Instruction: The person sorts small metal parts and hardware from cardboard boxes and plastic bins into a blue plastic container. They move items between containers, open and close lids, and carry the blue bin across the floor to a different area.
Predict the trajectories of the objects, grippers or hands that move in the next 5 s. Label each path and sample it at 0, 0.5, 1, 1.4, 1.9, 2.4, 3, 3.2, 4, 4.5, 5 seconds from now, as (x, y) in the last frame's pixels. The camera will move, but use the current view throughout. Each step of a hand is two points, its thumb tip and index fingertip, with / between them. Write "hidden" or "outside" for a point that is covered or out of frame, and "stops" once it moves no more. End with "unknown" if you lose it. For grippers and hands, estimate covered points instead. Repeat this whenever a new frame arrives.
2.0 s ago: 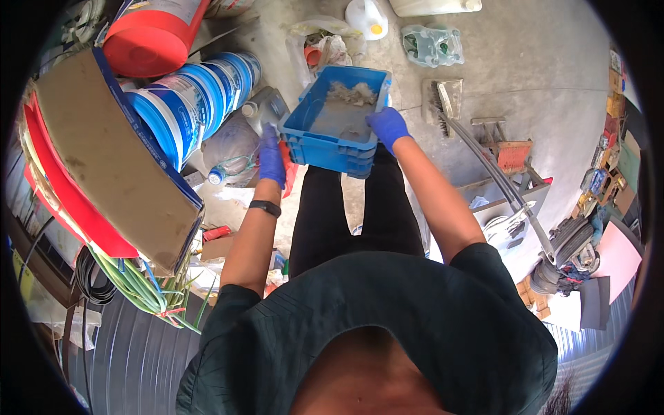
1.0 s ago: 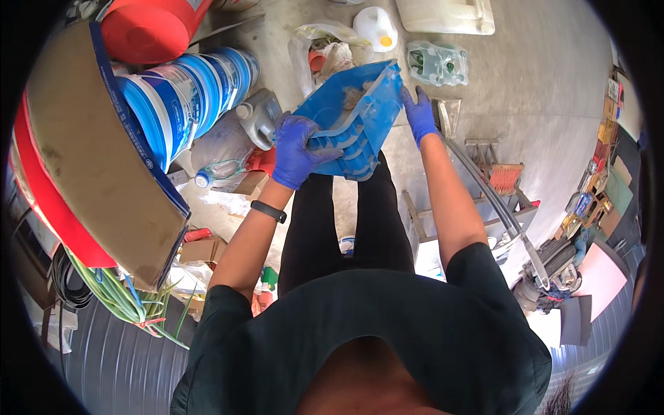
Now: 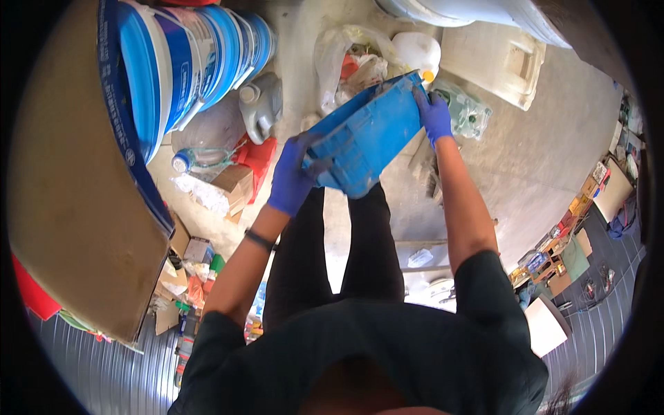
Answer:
blue plastic bin: (363, 133) (360, 132) (362, 140) (358, 153) (367, 158) (357, 160) (369, 152) (366, 145) (364, 172) (379, 161) (379, 156)
left hand: (330, 167)/(319, 139) (321, 159)/(310, 136) (322, 168)/(312, 141) (337, 203)/(333, 175) (327, 231)/(333, 210) (326, 239)/(336, 220) (307, 197)/(295, 174) (301, 191)/(295, 168) (295, 195)/(290, 161) (294, 184)/(292, 150) (297, 178)/(293, 144)
right hand: (414, 93)/(422, 101) (409, 89)/(421, 99) (416, 89)/(426, 101) (423, 119)/(424, 117) (427, 158)/(429, 150) (395, 171)/(402, 164) (402, 181)/(422, 174) (416, 189)/(424, 181) (374, 129)/(373, 122) (295, 169)/(290, 157) (295, 180)/(291, 173)

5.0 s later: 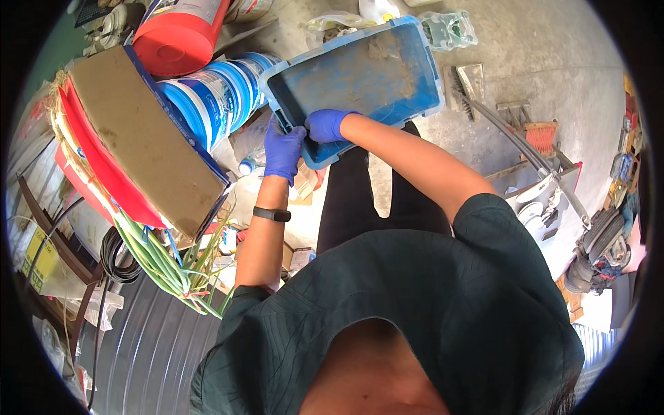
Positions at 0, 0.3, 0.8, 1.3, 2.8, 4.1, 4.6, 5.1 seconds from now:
blue plastic bin: (353, 88) (346, 88) (350, 99) (344, 101) (340, 101) (301, 136) (302, 131) (316, 119)
left hand: (301, 128)/(290, 109) (297, 130)/(288, 113) (301, 140)/(292, 125) (299, 143)/(290, 126) (295, 140)/(283, 125) (281, 177)/(261, 168) (287, 173)/(267, 164) (284, 161)/(274, 153)
right hand: (312, 135)/(311, 134) (342, 101)/(337, 97) (342, 67)/(341, 61) (372, 67)/(371, 58) (376, 96)/(377, 90) (357, 51)/(359, 51) (371, 47)/(372, 46) (360, 90)/(368, 83)

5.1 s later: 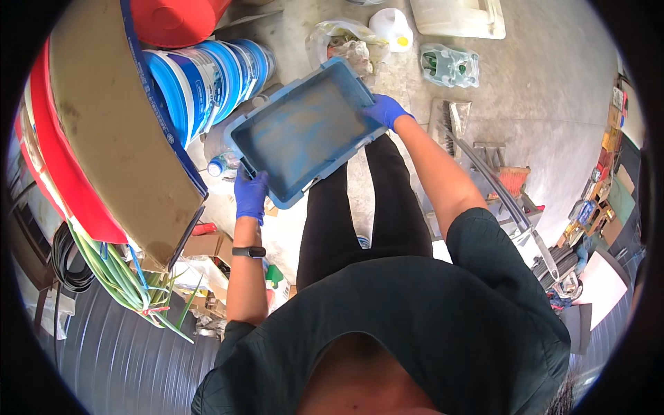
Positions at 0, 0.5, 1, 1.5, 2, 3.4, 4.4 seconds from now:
blue plastic bin: (308, 131) (356, 102) (365, 112) (334, 102) (336, 108) (381, 58) (403, 75)
left hand: (265, 171)/(255, 159) (298, 114)/(286, 123) (300, 126)/(293, 118) (331, 145)/(327, 108) (334, 105)/(328, 75) (295, 69)/(301, 72) (310, 62)/(306, 65)
right hand: (360, 109)/(367, 103) (414, 115)/(421, 114) (417, 119)/(421, 120) (391, 99)/(394, 100) (364, 107)/(367, 97) (426, 54)/(405, 54) (433, 81)/(424, 80)

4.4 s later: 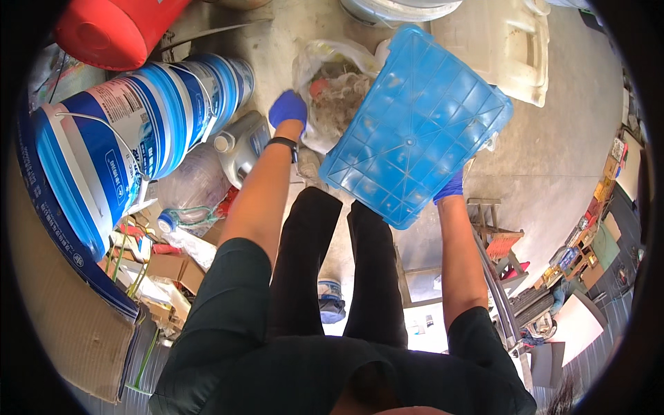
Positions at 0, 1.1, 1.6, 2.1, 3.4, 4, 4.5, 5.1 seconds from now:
blue plastic bin: (413, 130) (447, 162) (421, 125) (361, 92) (303, 250) (250, 306) (235, 328) (271, 345)
translucent plastic trash bag: (334, 93) (352, 96) (328, 88) (328, 88) (328, 88) (328, 88) (328, 88) hidden
left hand: (298, 95)/(293, 97) (365, 111)/(359, 106) (313, 89)/(329, 94) (260, 77)/(286, 81) (211, 284)/(248, 259) (261, 328)/(268, 319) (265, 354)/(265, 349) (299, 358)/(301, 355)
right hand: (449, 145)/(437, 140) (472, 180)/(461, 172) (470, 145)/(450, 137) (438, 78)/(418, 89) (316, 275)/(332, 246) (275, 342)/(263, 333) (234, 332)/(229, 323) (248, 273)/(257, 269)

